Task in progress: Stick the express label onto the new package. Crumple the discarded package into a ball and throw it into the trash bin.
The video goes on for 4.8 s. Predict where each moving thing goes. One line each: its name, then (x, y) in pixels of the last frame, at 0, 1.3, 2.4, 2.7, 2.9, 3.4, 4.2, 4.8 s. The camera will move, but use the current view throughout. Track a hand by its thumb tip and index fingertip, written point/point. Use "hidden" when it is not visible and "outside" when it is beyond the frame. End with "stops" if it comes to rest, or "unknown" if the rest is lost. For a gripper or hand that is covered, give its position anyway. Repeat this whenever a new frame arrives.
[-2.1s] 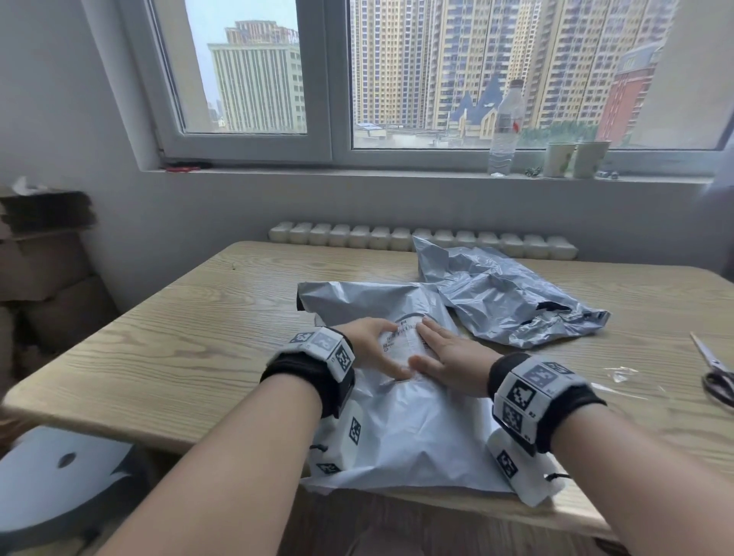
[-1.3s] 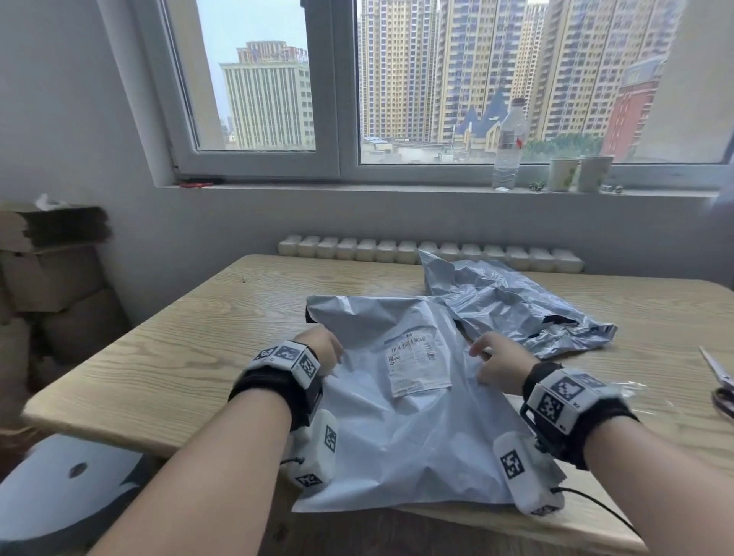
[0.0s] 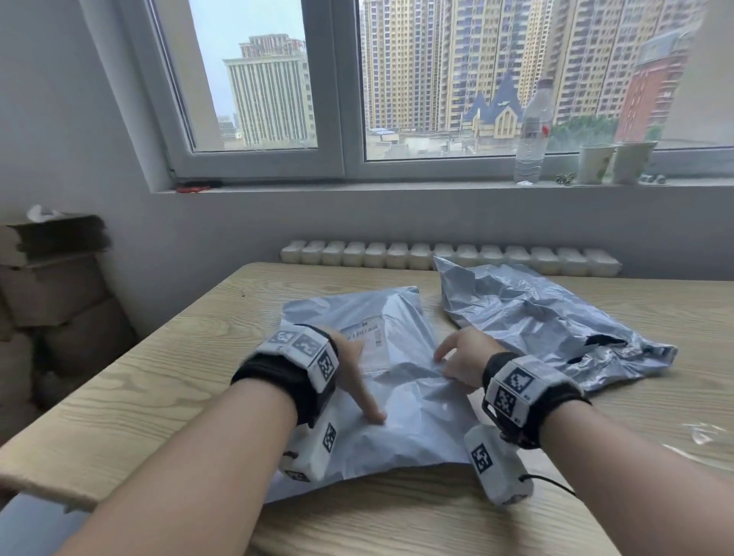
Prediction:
grey mailer package with shipping label: (376, 384) (372, 365) (346, 361) stops
torn, wrinkled grey mailer bag: (545, 323) (545, 323) (545, 323) (545, 323) (541, 322) (560, 322) (559, 297) (586, 308)
left hand: (384, 417)/(362, 344) (380, 373)/(352, 340) (506, 371)/(478, 342) (579, 388)/(528, 329) (555, 399)/(525, 352) (537, 326)/(508, 308) (558, 291)/(572, 288) (596, 308)/(592, 283)
right hand: (442, 361)/(430, 362) (403, 353)/(372, 316) (617, 401)/(619, 365) (668, 467)/(661, 399) (692, 448)/(671, 421) (700, 414)/(692, 413) (558, 325)/(565, 282) (591, 318)/(603, 314)

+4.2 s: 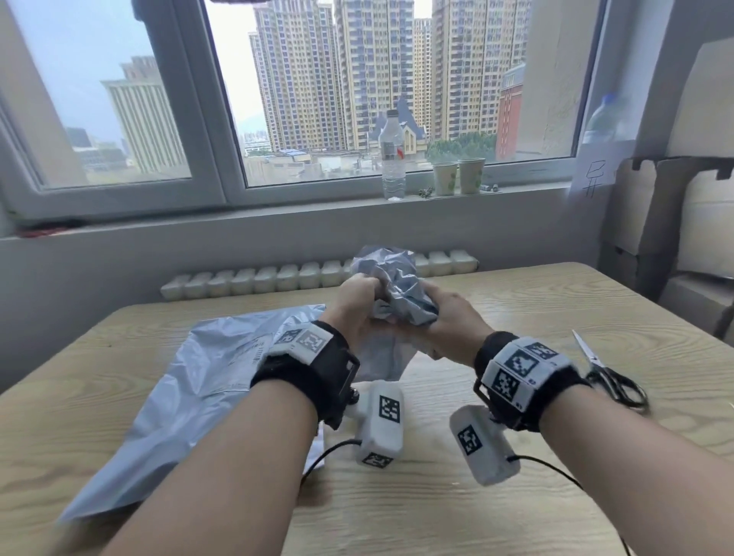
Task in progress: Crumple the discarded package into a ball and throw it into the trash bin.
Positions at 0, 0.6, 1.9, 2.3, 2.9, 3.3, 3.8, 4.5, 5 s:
torn, wrinkled grey mailer bag: (392, 300) (410, 307) (412, 317) (444, 348) (463, 350) (486, 337) (618, 344) outside outside
left hand: (389, 296)/(401, 291) (414, 306)/(416, 284) (395, 325)/(405, 312) (429, 348)/(434, 344) (454, 339)/(473, 312) (466, 331)/(477, 305) (608, 358)/(603, 312) outside outside
right hand: (388, 325)/(393, 287) (409, 315)/(412, 311) (506, 372)/(505, 375) (459, 306)/(458, 305) (470, 319)/(462, 316) (485, 322)/(495, 275) (599, 367)/(608, 310) outside outside

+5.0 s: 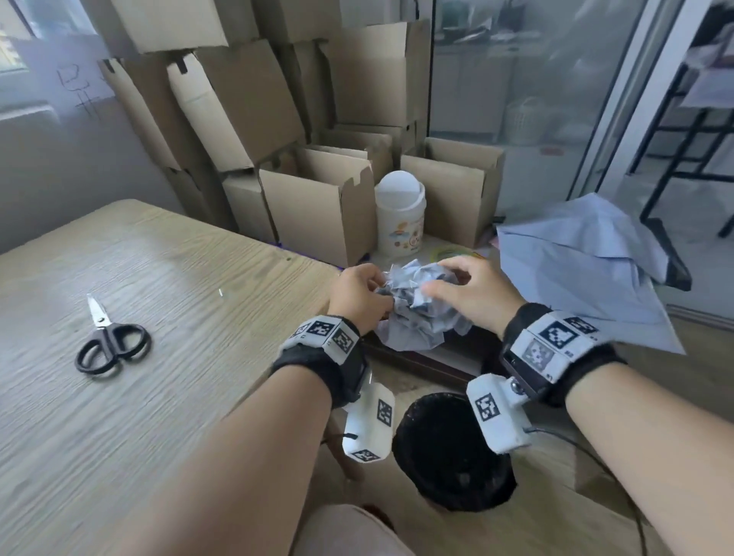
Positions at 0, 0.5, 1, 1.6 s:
torn, wrinkled grey mailer bag: (416, 304) (449, 349) (453, 403) (452, 426)
left hand: (389, 302)/(388, 291) (429, 352)/(429, 337) (427, 408)/(433, 398) (425, 433)/(432, 423)
right hand: (420, 291)/(432, 268) (451, 352)/(462, 336) (453, 405)/(469, 398) (454, 423)/(465, 417)

